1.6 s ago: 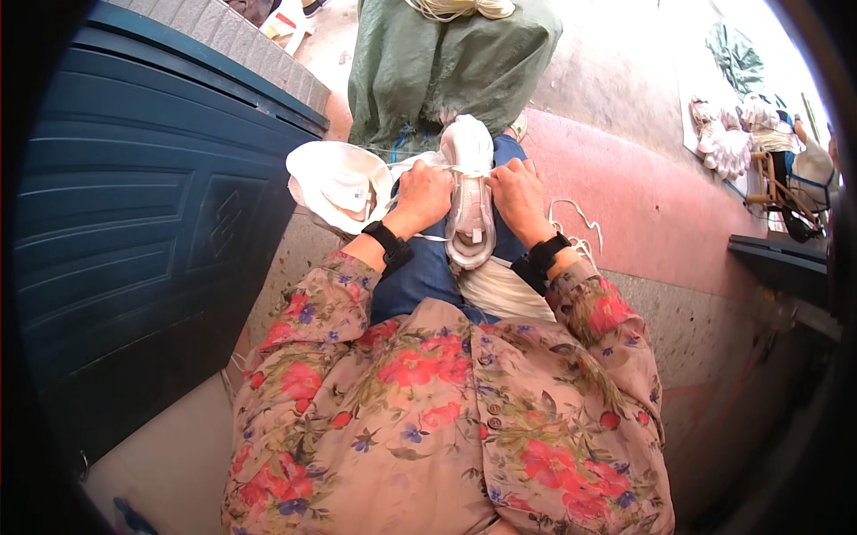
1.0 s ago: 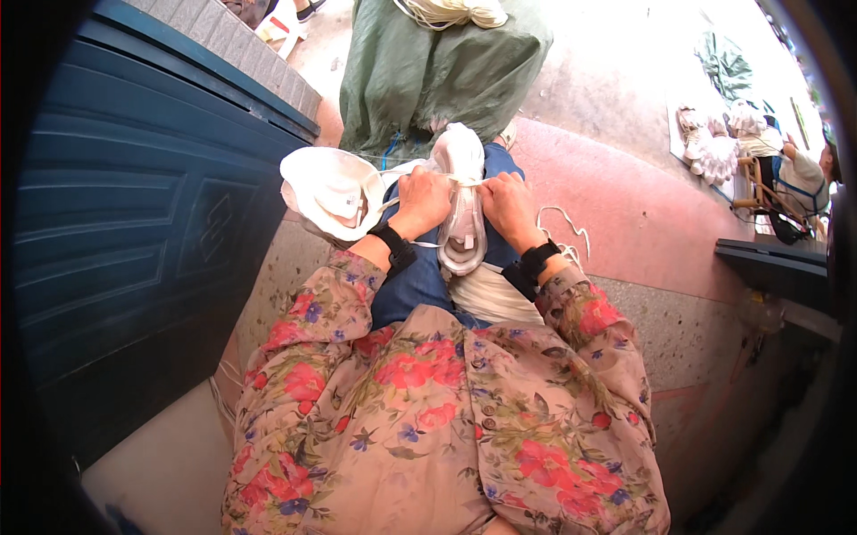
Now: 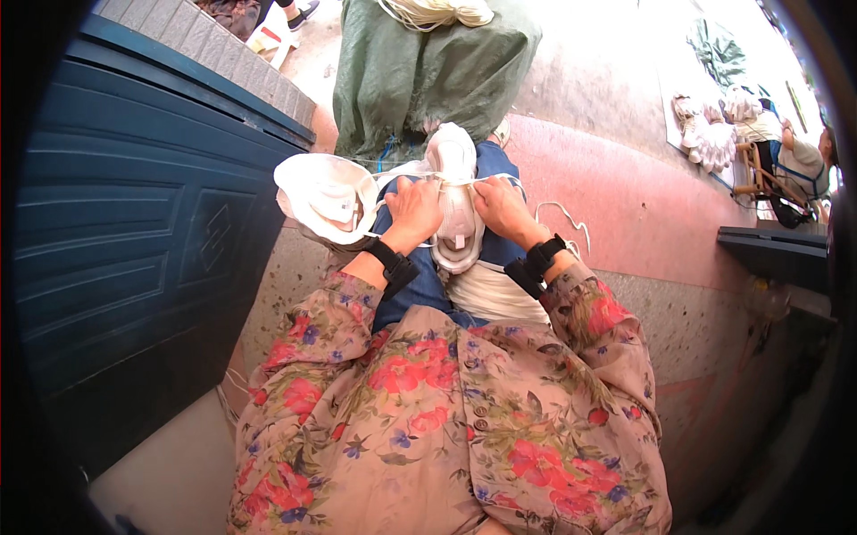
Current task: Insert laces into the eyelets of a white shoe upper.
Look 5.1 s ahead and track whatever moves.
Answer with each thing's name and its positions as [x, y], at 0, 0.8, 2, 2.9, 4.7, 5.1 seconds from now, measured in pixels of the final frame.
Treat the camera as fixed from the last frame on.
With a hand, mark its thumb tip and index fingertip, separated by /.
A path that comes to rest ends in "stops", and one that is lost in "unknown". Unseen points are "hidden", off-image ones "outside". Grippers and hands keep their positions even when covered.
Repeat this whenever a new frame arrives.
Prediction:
white shoe upper: [455, 198] [458, 202] [454, 197] [454, 180] [455, 199] [455, 199]
white shoelace: [458, 182] [462, 182] [497, 177] [442, 181] [452, 183] [456, 189]
left hand: [433, 199]/[433, 194] [454, 182]/[448, 179] [445, 181]/[436, 175] [437, 188]/[438, 185] [323, 87]/[324, 104] [296, 143]/[299, 149]
right hand: [478, 198]/[479, 194] [474, 195]/[471, 184] [702, 101]/[684, 108] [447, 209]/[452, 206] unknown

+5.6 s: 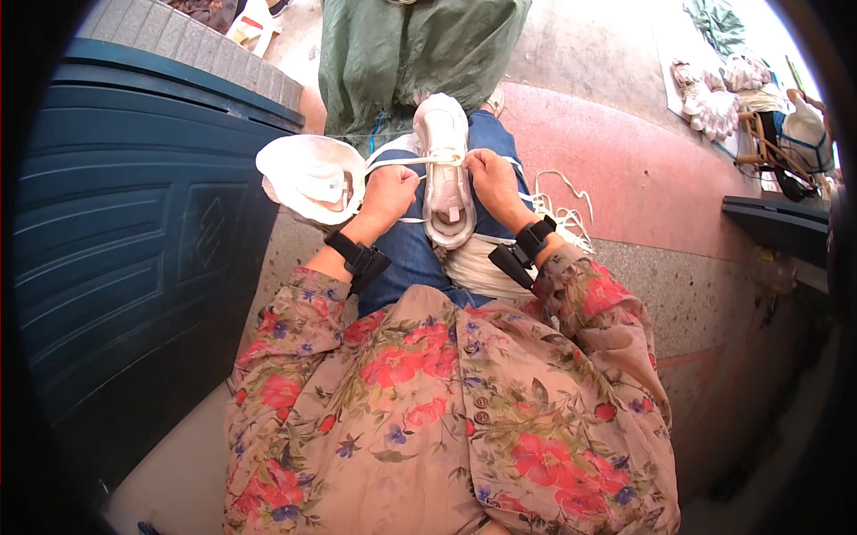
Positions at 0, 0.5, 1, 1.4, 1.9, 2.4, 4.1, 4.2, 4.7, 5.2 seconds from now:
white shoelace: [446, 160] [446, 160] [448, 160] [446, 161] [446, 160] [445, 160] [459, 161] [459, 160] [450, 148] [480, 166]
left hand: [418, 178]/[419, 184] [420, 174]/[420, 179] [428, 176]/[423, 174] [433, 183]/[422, 179] [425, 182]/[417, 169] [422, 182]/[415, 170] [443, 165]/[441, 161] [444, 161]/[442, 156] [459, 130]/[454, 126] [437, 173]/[436, 169]
right hand: [470, 159]/[469, 161] [466, 165]/[469, 170] [467, 164]/[474, 165] [460, 177]/[475, 177] [474, 177]/[475, 172] [472, 177]/[473, 172] [471, 176]/[468, 168] [469, 177]/[466, 168] [466, 167]/[465, 166] unknown

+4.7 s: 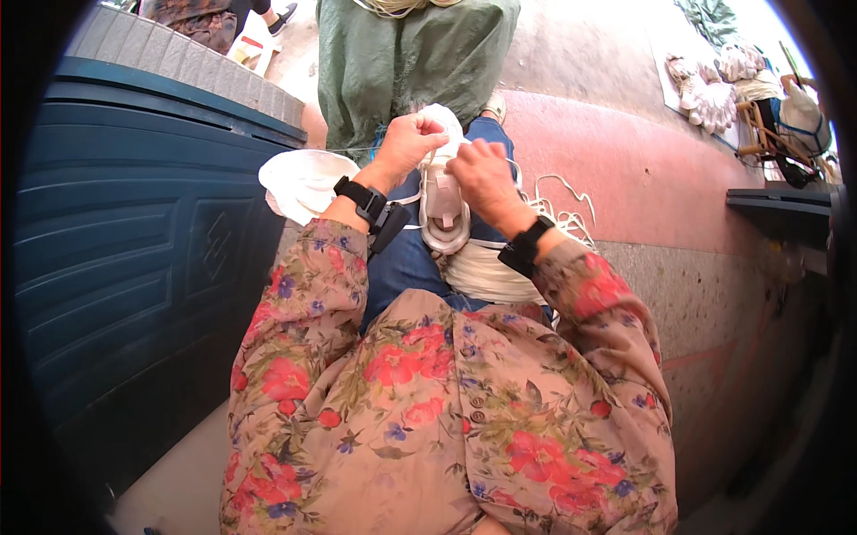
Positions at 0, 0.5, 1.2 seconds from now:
white shoelace: [439, 155] [463, 170] [445, 170]
left hand: [448, 137]/[444, 134] [430, 181]/[429, 178] [431, 123]/[435, 122]

